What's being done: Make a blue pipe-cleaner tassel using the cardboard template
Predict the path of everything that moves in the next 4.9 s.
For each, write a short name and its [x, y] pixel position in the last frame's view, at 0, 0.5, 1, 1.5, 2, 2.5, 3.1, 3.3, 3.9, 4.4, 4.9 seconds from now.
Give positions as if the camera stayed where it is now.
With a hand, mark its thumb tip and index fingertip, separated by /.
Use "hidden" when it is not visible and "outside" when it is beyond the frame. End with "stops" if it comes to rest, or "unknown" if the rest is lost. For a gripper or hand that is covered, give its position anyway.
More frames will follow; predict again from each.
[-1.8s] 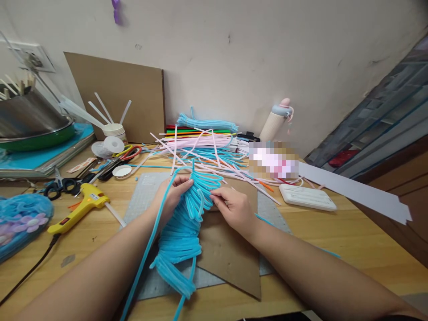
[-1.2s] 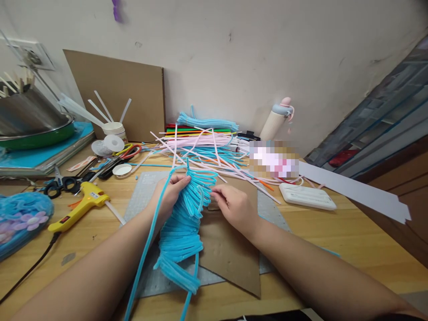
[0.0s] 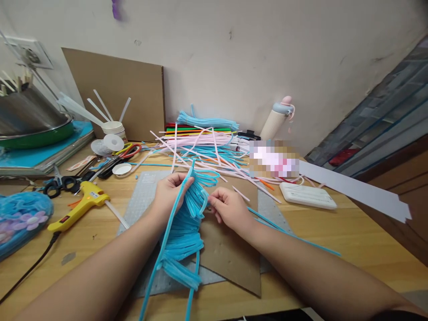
right hand: [207, 197]/[210, 204] [218, 190]/[216, 191] [218, 194]/[209, 192] [217, 197]/[207, 192] [215, 195]/[212, 195] [207, 199]/[207, 197] [208, 199]/[206, 204] [209, 196]/[209, 203] [220, 193]/[213, 197] [216, 196]/[207, 193] [209, 198]/[209, 191]

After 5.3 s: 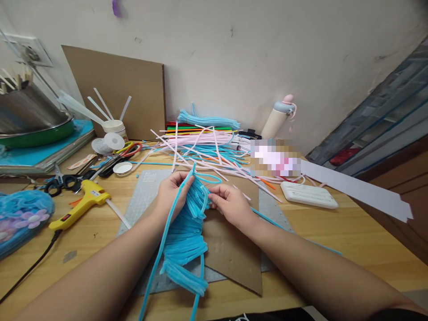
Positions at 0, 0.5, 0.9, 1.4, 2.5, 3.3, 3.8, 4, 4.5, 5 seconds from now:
blue looped pipe-cleaner tassel: [186, 228] [186, 229] [185, 230] [183, 231] [183, 231] [183, 237] [182, 242] [180, 242] stops
left hand: [197, 177]/[195, 181] [194, 175]/[191, 178] [198, 177]/[198, 172] [199, 176]/[195, 181] [193, 177]/[193, 181] [203, 190]/[207, 189] [210, 190]/[209, 193] [207, 189]/[208, 193] [206, 192]/[205, 197] [204, 186]/[203, 188]
right hand: [208, 195]/[206, 195] [218, 189]/[216, 191] [220, 190]/[212, 189] [217, 195]/[216, 198] [214, 196]/[216, 201] [217, 189]/[213, 186] [213, 184]/[212, 184] [207, 189]/[207, 186] [212, 181]/[212, 171] [207, 184]/[207, 183]

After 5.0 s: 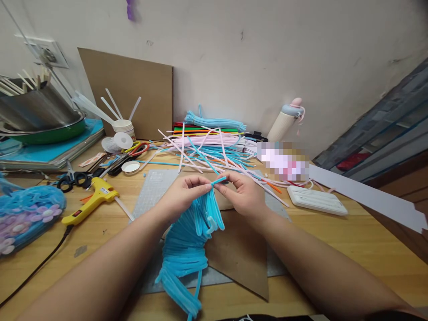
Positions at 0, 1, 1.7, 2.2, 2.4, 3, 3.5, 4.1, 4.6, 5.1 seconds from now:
left hand: [213, 187]/[212, 188] [214, 189]/[211, 192] [215, 196]/[209, 203] [209, 193]/[211, 196] [210, 195]/[210, 198] [211, 195]/[210, 200] [210, 195]/[206, 202] [210, 201]/[212, 203] [213, 200]/[213, 203] [216, 200]/[212, 205]
right hand: [216, 185]/[216, 184] [212, 189]/[213, 186] [224, 193]/[211, 197] [219, 185]/[221, 189] [218, 187]/[220, 191] [215, 192]/[213, 194] [216, 194]/[212, 194] [213, 198]/[218, 203] [213, 202]/[217, 202] [216, 203]/[215, 204]

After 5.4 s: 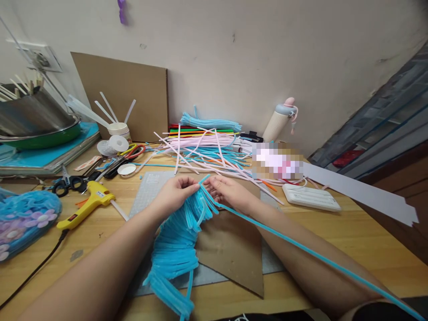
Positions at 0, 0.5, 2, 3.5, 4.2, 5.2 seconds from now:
blue looped pipe-cleaner tassel: [177, 241] [181, 232] [176, 226] [178, 218] [178, 215] [179, 220]
left hand: [202, 186]/[198, 190] [182, 182]/[182, 180] [192, 242]/[200, 241] [192, 234]/[199, 231] [201, 231]/[204, 227] [200, 239]/[205, 240]
right hand: [209, 180]/[206, 187] [208, 198]/[207, 194] [201, 215]/[198, 218] [206, 216]/[203, 217] [201, 222]/[193, 220] [207, 220]/[203, 224]

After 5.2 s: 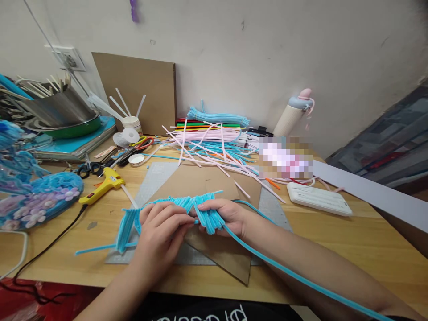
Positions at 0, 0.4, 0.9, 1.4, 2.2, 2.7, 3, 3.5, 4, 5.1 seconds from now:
blue looped pipe-cleaner tassel: [171, 204] [171, 204] [171, 202] [174, 203] [180, 206] [180, 205] [180, 203] [181, 208] [177, 204] [158, 217]
left hand: [187, 222]/[193, 224] [190, 219]/[195, 219] [190, 222]/[193, 222] [197, 221]/[202, 221] [192, 220]/[200, 221] [190, 219]/[196, 219] [190, 216]/[196, 213] [196, 220]/[197, 213] [196, 222]/[200, 226] [194, 202]/[192, 199]
right hand: [198, 207]/[193, 211] [196, 211]/[190, 210] [193, 214]/[192, 208] [191, 217]/[191, 210] [201, 201]/[193, 203] [202, 201]/[198, 204] [200, 201]/[193, 204] [197, 206]/[192, 203] [196, 207]/[195, 206] [202, 210]/[200, 208]

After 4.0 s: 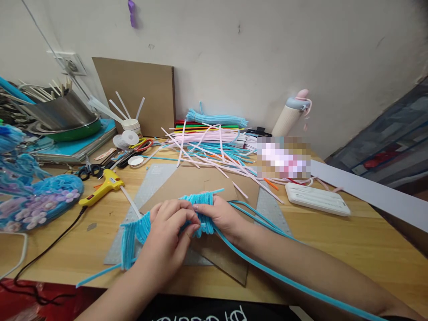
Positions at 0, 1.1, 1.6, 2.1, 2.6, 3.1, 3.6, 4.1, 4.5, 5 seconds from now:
blue looped pipe-cleaner tassel: [174, 205] [154, 218] [151, 219] [150, 221] [150, 221] [151, 220] [152, 220] [151, 219] [150, 217] [147, 218]
left hand: [192, 223]/[196, 227] [191, 202]/[189, 200] [192, 208]/[190, 205] [193, 209]/[193, 207] [190, 209]/[191, 208] [195, 211]/[196, 208] [198, 218]/[201, 211] [198, 216]/[199, 209] [194, 212]/[199, 210] [186, 206]/[188, 206]
right hand: [192, 207]/[192, 207] [198, 211]/[196, 208] [202, 201]/[200, 203] [204, 204]/[204, 204] [205, 201]/[203, 201] [202, 204]/[200, 203] [207, 212]/[205, 212] [204, 208]/[204, 212] [203, 212]/[203, 219] [202, 210]/[202, 210]

